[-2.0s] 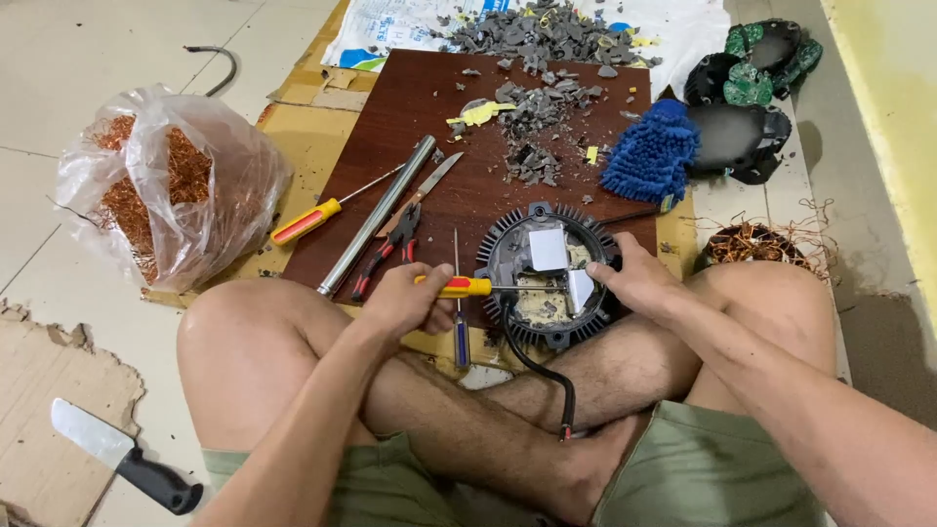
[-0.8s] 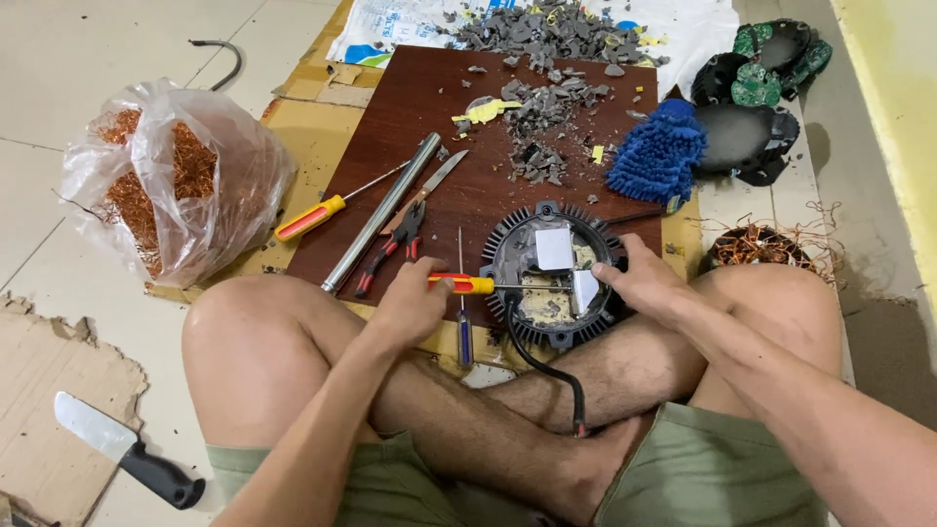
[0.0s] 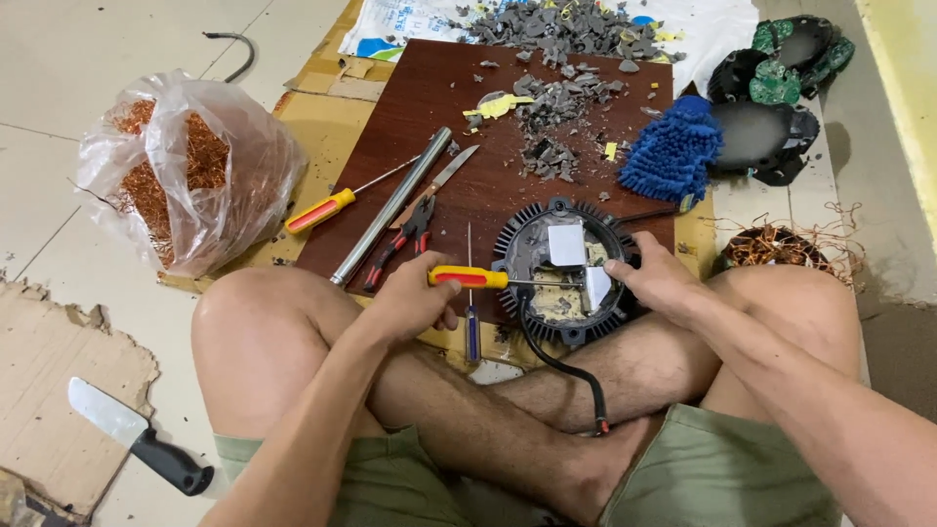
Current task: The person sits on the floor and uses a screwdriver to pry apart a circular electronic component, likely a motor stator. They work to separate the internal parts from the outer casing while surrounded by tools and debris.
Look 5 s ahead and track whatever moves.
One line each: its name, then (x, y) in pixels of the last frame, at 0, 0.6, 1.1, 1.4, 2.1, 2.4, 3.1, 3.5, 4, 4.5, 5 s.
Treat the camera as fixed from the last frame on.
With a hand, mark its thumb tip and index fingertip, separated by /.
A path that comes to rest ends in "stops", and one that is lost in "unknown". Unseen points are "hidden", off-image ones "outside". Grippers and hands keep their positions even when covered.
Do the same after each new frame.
left hand: (457, 288)/(459, 267) (469, 263)/(458, 266) (469, 272)/(459, 258) (463, 256)/(445, 284) (471, 261)/(459, 274) (470, 262)/(459, 272) (478, 257)/(453, 258) (485, 265)/(451, 262) (481, 272)/(456, 266) (475, 278)/(457, 270) (469, 286)/(456, 269)
right hand: (610, 260)/(632, 242) (610, 258)/(632, 237) (609, 260)/(633, 239) (606, 262)/(630, 241) (606, 261)/(628, 241) (604, 261)/(630, 238) (471, 338)/(491, 350) (501, 347)/(512, 347) (433, 367)/(436, 356) (449, 351)/(450, 354) (448, 336)/(446, 338)

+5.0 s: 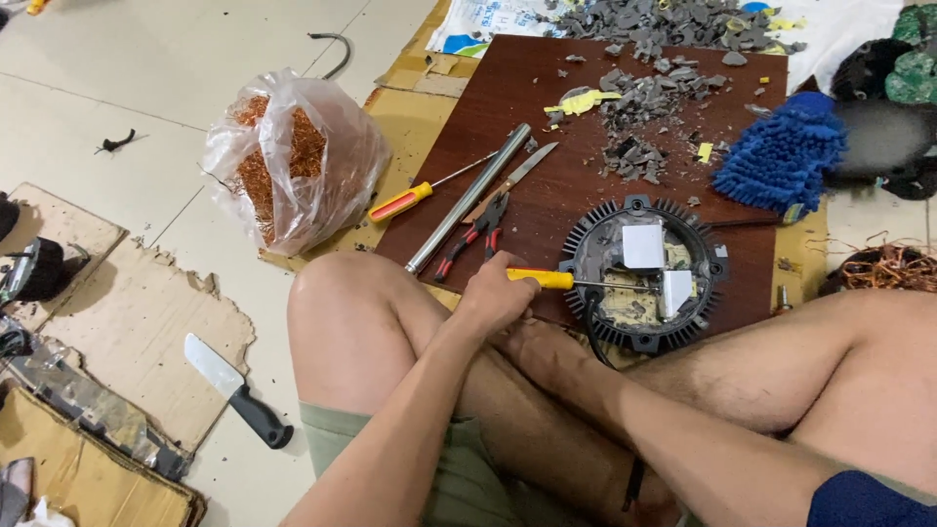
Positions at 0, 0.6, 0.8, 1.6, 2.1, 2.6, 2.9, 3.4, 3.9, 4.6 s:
left hand: (538, 287)/(526, 269) (540, 284)/(529, 267) (549, 282)/(526, 270) (537, 274)/(532, 285) (544, 261)/(534, 304) (542, 274)/(539, 272) (535, 247)/(529, 284) (523, 256)/(503, 281) (536, 259)/(527, 275) (538, 260)/(530, 277)
right hand: (512, 334)/(509, 336) (551, 352)/(545, 342) (699, 215)/(711, 200) (708, 276)/(716, 258) (708, 278)/(715, 259) (708, 276)/(717, 261) (705, 280)/(714, 263) (698, 281)/(706, 263) (665, 293)/(676, 270) (668, 296)/(667, 298)

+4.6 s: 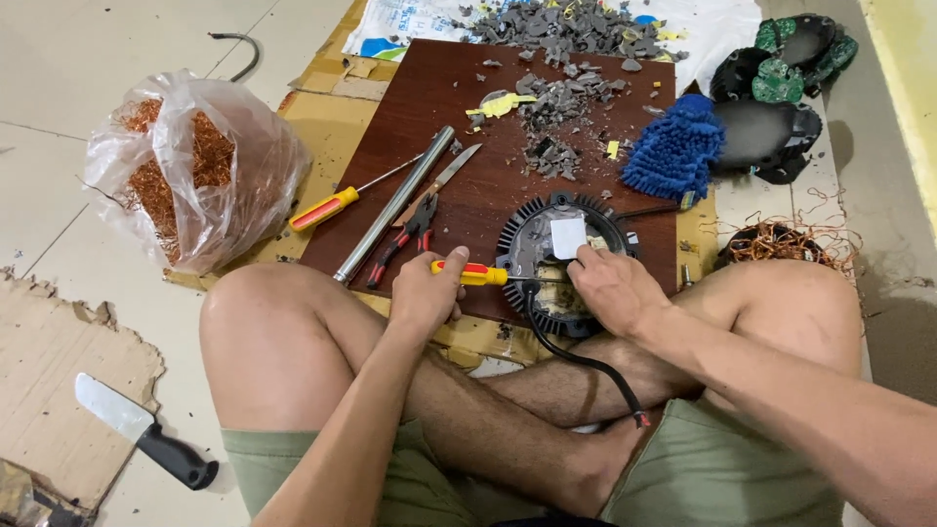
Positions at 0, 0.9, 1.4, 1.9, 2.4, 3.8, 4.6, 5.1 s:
right hand: (589, 282)/(589, 283) (771, 209)/(774, 213) (609, 258)/(629, 233) stops

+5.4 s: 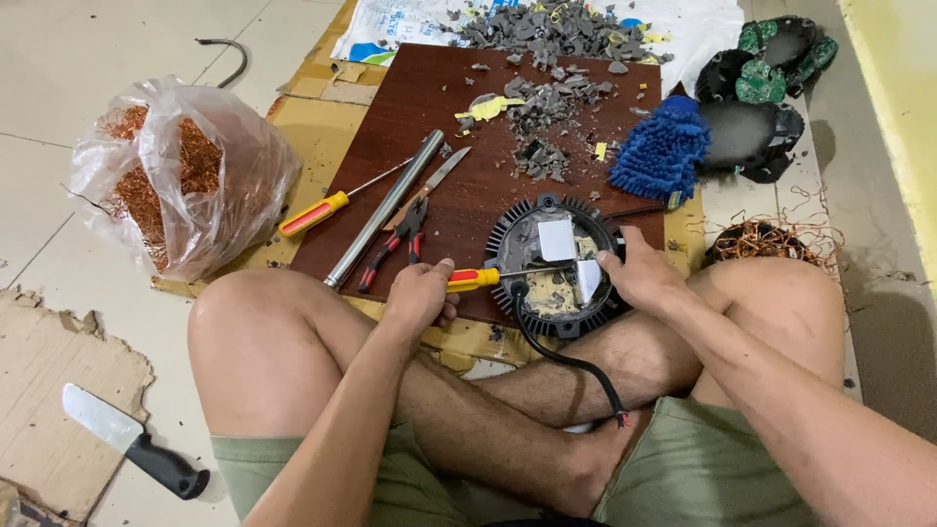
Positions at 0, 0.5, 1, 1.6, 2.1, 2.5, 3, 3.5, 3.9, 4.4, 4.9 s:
left hand: (451, 266)/(453, 281) (450, 265)/(453, 282) (453, 266)/(454, 284) (469, 278)/(463, 280) (467, 283)/(460, 299) (460, 267)/(455, 265) (459, 270)/(455, 259) (452, 269)/(446, 256) (449, 283)/(445, 266) (451, 283)/(446, 264) (453, 255)/(430, 288)

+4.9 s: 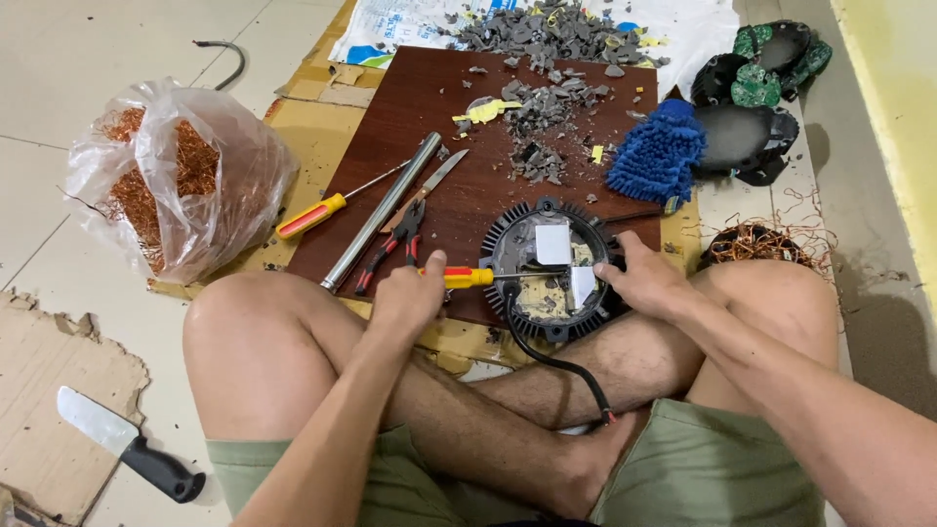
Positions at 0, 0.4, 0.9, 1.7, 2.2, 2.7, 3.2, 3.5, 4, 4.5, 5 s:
left hand: (449, 256)/(427, 289) (455, 276)/(454, 274) (440, 269)/(437, 260) (448, 247)/(421, 273) (458, 260)/(446, 275) (447, 273)/(441, 271) (444, 289)/(440, 268) (460, 267)/(450, 301) (445, 277)/(437, 253) (440, 268)/(431, 252) (444, 271)/(443, 252)

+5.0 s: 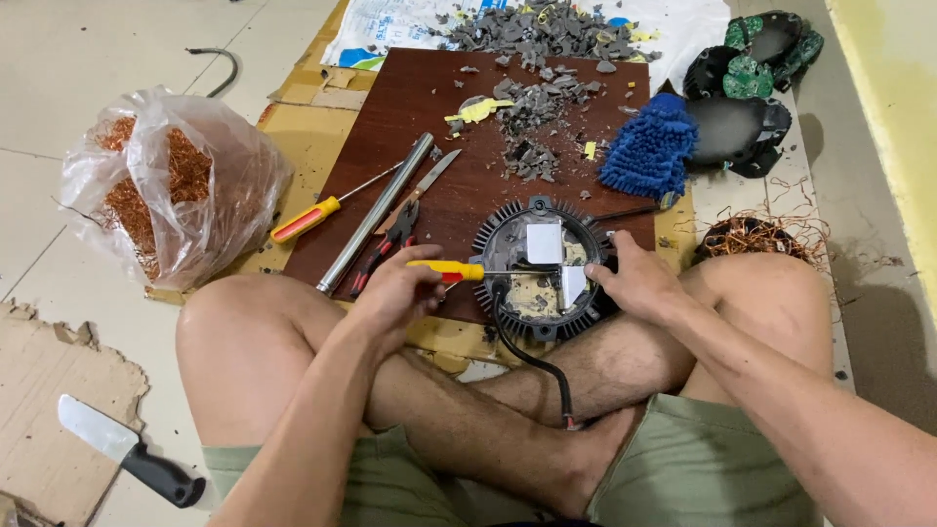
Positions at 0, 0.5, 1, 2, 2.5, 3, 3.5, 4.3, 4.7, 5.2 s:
yellow and red screwdriver: (477, 272) (477, 274) (473, 278) (478, 280) (480, 281) (482, 281) (483, 286) (480, 273) (496, 308) (505, 312)
left hand: (437, 272)/(437, 252) (433, 275)/(435, 255) (439, 264)/(439, 267) (435, 257)/(424, 288) (438, 259)/(435, 298) (437, 257)/(421, 290) (445, 262)/(426, 294) (450, 278)/(447, 253) (481, 332)/(474, 305) (494, 333)/(491, 307)
right hand: (584, 269)/(607, 246) (588, 270)/(610, 244) (584, 270)/(607, 247) (587, 270)/(613, 248) (589, 271)/(613, 248) (589, 273)/(614, 253) (592, 274)/(615, 252) (585, 277)/(613, 256) (587, 271)/(611, 263) (586, 272)/(612, 265)

